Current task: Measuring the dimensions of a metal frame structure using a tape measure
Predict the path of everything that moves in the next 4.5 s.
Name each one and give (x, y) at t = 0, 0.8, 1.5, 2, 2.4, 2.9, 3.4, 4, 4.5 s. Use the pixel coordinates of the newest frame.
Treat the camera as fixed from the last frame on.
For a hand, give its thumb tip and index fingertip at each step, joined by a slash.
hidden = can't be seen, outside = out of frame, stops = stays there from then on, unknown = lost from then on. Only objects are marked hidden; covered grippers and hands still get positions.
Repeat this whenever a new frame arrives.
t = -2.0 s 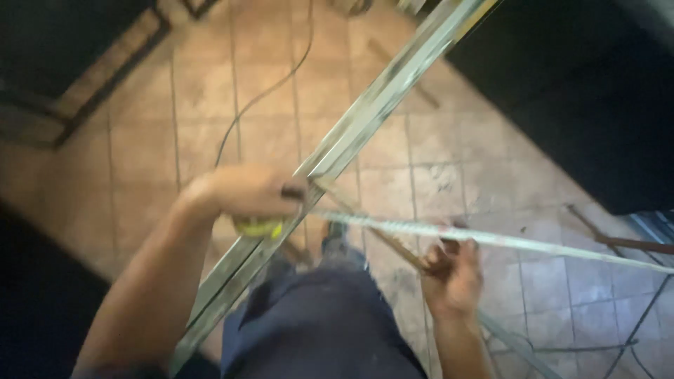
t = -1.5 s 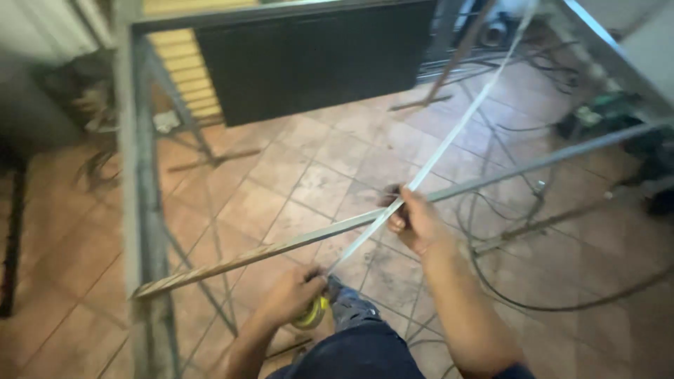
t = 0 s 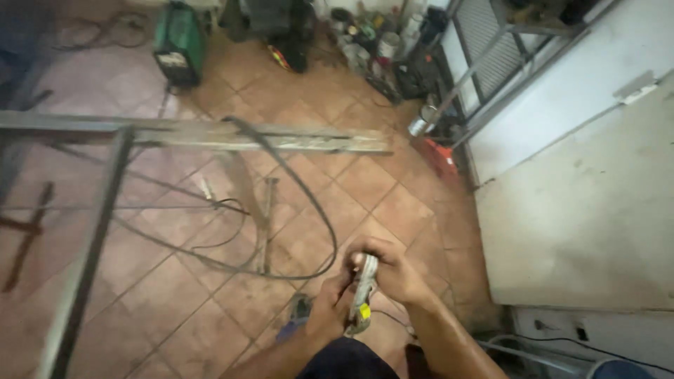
yellow tape measure: (360, 311) (489, 154) (444, 178) (406, 211) (378, 204) (377, 196) (382, 193) stops
left hand: (360, 286)/(358, 299) (475, 137)/(477, 151) (416, 167)/(416, 163) (387, 192)/(399, 198) (358, 194)/(367, 188) (358, 185)/(355, 166) (364, 181)/(375, 181) stops
right hand: (353, 257)/(348, 265) (490, 111)/(475, 125) (418, 160)/(412, 170) (380, 174)/(364, 196) (350, 187)/(333, 193) (348, 187)/(339, 199) (346, 194)/(353, 195) (348, 197)/(358, 192) (350, 195)/(357, 198)

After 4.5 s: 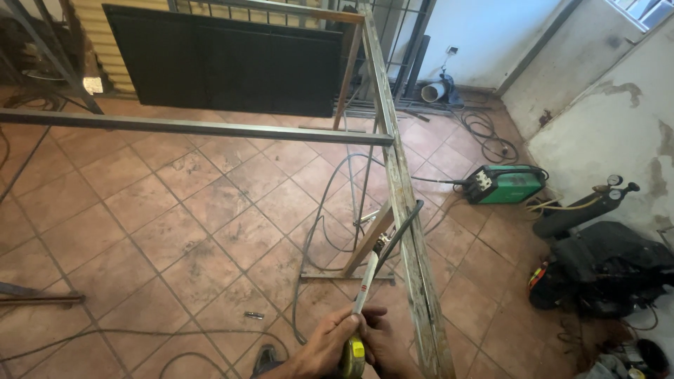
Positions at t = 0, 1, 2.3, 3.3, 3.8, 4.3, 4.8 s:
yellow tape measure: (355, 355) (342, 356) (186, 191) (134, 120) (115, 113) (108, 107) (114, 108)
left hand: (360, 318)/(361, 336) (328, 302)/(344, 299) (76, 114)/(88, 121) (44, 42)/(49, 50) (40, 36)/(43, 40) stops
right hand: (353, 317)/(353, 329) (335, 333)/(327, 322) (194, 192)/(194, 200) (155, 129)/(153, 135) (133, 112)/(132, 118) (124, 105)/(122, 110) (129, 106)/(128, 110)

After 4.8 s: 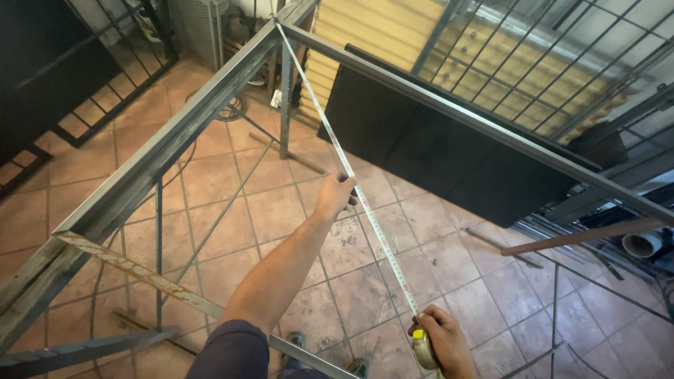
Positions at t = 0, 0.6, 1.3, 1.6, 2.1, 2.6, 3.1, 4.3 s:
yellow tape measure: (423, 347) outside outside outside outside outside outside outside
left hand: (353, 180)/(355, 185) outside outside outside outside outside outside outside
right hand: (419, 314)/(419, 325) outside outside outside outside outside outside outside

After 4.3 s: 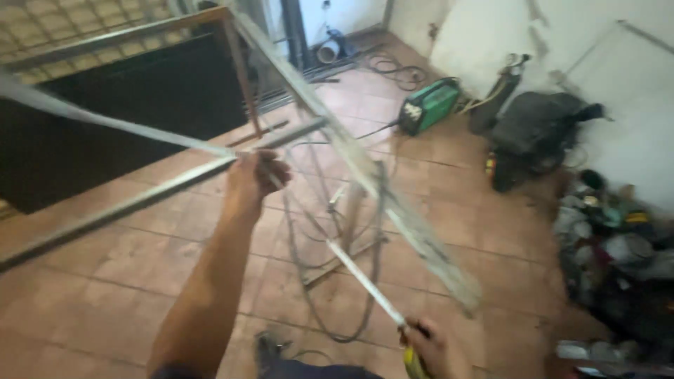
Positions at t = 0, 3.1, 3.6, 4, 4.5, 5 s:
yellow tape measure: (415, 361) (274, 15) (241, 23) (224, 22) (177, 66) (166, 92)
left hand: (256, 154)/(274, 157) (215, 26)/(222, 31) (161, 37)/(166, 44) (105, 30)/(97, 45) (75, 70)/(69, 69) (94, 104)/(84, 109)

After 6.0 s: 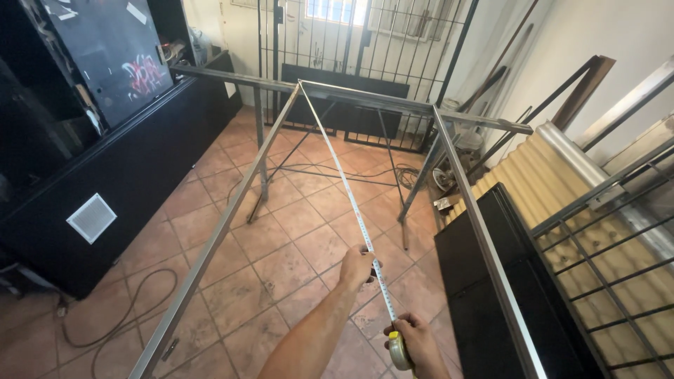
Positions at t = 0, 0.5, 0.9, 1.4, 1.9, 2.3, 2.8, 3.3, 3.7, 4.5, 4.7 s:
yellow tape measure: (399, 350) (408, 351) outside outside outside outside outside outside outside outside outside
left hand: (370, 255)/(374, 251) (380, 267)/(385, 266) (427, 353)/(429, 357) outside outside outside outside outside outside (304, 363)/(311, 374) outside
right hand: (394, 322)/(396, 326) (405, 324)/(407, 329) outside outside outside outside outside outside outside outside outside

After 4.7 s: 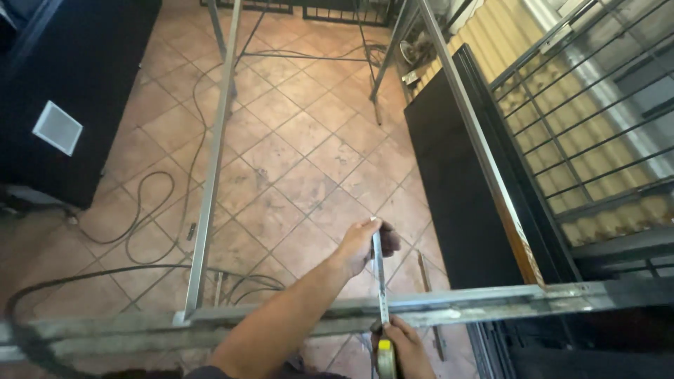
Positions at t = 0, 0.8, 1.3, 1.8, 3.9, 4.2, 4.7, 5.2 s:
yellow tape measure: (385, 357) outside outside outside (262, 80) (279, 71) stops
left hand: (379, 218)/(388, 228) outside/(24, 371) outside outside (348, 6)/(345, 14) (358, 7)/(356, 13) stops
right hand: (384, 325)/(378, 330) outside outside outside unknown

